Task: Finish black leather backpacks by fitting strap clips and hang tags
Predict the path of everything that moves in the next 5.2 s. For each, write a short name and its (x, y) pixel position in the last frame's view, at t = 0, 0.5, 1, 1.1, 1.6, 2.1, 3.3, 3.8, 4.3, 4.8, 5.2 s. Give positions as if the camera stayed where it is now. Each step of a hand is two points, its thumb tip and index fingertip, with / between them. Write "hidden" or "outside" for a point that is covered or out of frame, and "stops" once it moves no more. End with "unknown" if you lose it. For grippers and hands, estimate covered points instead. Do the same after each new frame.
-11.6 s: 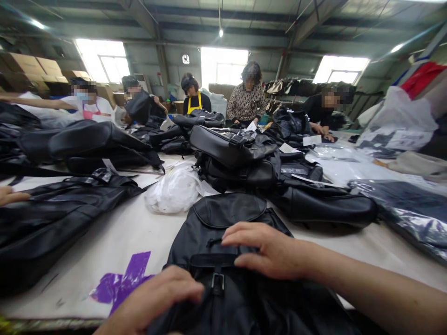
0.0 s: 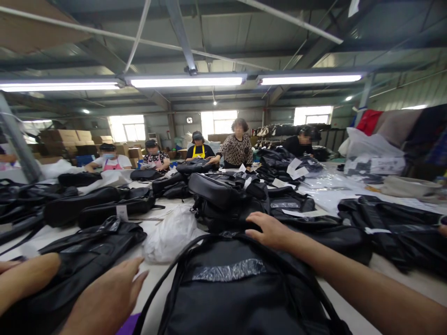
black leather backpack: (234, 293) (231, 279) (229, 278) (228, 273) (232, 262) (235, 260) (234, 258) (232, 260) (233, 261) (240, 266) (243, 268)
bunch of black and white hang tags: hidden (201, 236) (201, 236) (201, 236) (211, 234) (216, 233) (205, 230) (184, 197) (200, 225) (208, 236) (201, 239)
right hand: (249, 232)/(247, 221) (222, 284)/(220, 265) unknown

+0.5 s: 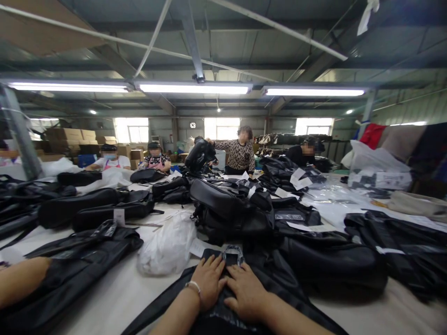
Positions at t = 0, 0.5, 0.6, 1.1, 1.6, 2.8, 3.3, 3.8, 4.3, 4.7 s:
black leather backpack: (234, 300) (231, 298) (230, 292) (234, 279) (238, 277) (237, 275) (235, 277) (236, 278) (244, 285) (247, 287)
bunch of black and white hang tags: (200, 248) (200, 248) (200, 248) (212, 246) (217, 244) (205, 240) (186, 204) (202, 236) (211, 249) (203, 252)
left hand: (226, 280)/(227, 263) (223, 286)/(224, 265) (219, 288)/(224, 265) (209, 242)/(208, 240) (208, 242)/(206, 242) (198, 243)/(199, 244) (185, 216)/(186, 216) (206, 235)/(207, 236) (222, 242)/(217, 246) (218, 247)/(213, 247)

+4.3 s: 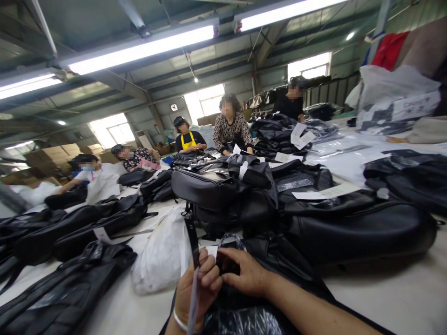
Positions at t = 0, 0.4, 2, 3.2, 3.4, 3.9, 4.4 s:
bunch of black and white hang tags: (193, 270) (183, 278) hidden (226, 293) (224, 279) (226, 276) (229, 297)
right hand: (226, 280)/(216, 253) (226, 281)/(218, 244) (234, 242)/(235, 250) (239, 237)/(237, 242) (237, 240)/(235, 243) (229, 263)/(222, 265) (226, 272)/(219, 253)

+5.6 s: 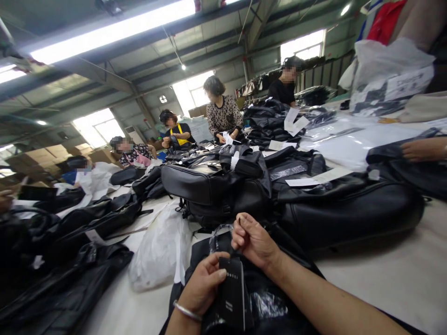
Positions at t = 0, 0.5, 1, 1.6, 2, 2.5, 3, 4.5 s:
black leather backpack: (248, 288) (248, 288) (248, 288) (233, 284) (238, 277) (239, 279) (233, 281) (233, 274)
bunch of black and white hang tags: (232, 291) (245, 296) (253, 298) (256, 297) (253, 295) (251, 294) (252, 291) (223, 232)
left hand: (228, 273)/(228, 262) (241, 275)/(243, 273) (230, 255)/(231, 247) (214, 235)/(214, 240) (220, 218)/(222, 235) (227, 237)/(229, 242) (214, 228)/(215, 234) (216, 226)/(217, 231)
right hand: (240, 218)/(240, 223) (226, 231)/(228, 235) unknown

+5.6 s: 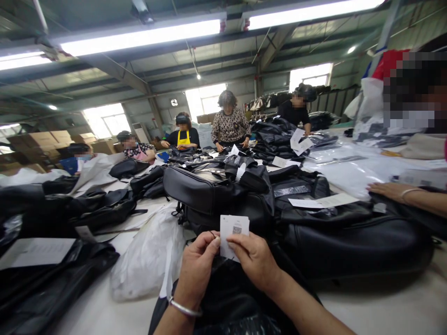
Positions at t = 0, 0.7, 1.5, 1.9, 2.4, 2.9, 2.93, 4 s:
black leather backpack: (234, 300) (234, 300) (234, 300) (234, 300) (234, 300) (234, 300) (234, 300) (222, 307)
bunch of black and white hang tags: (234, 236) (234, 237) (235, 236) (232, 242) (228, 269) (228, 261) (222, 254) (196, 243)
left hand: (219, 239)/(222, 241) (229, 247)/(229, 254) (221, 258)/(229, 255) (217, 248)/(208, 228) (228, 258)/(223, 228) (223, 253)/(225, 256) (219, 248)/(219, 253) (185, 234)/(181, 231)
right hand: (233, 244)/(225, 240) (227, 252)/(216, 245) (232, 248)/(225, 248) (238, 243)/(246, 217) (232, 256)/(224, 259) (246, 244)/(239, 243) (247, 240)/(241, 240) (227, 257)/(222, 250)

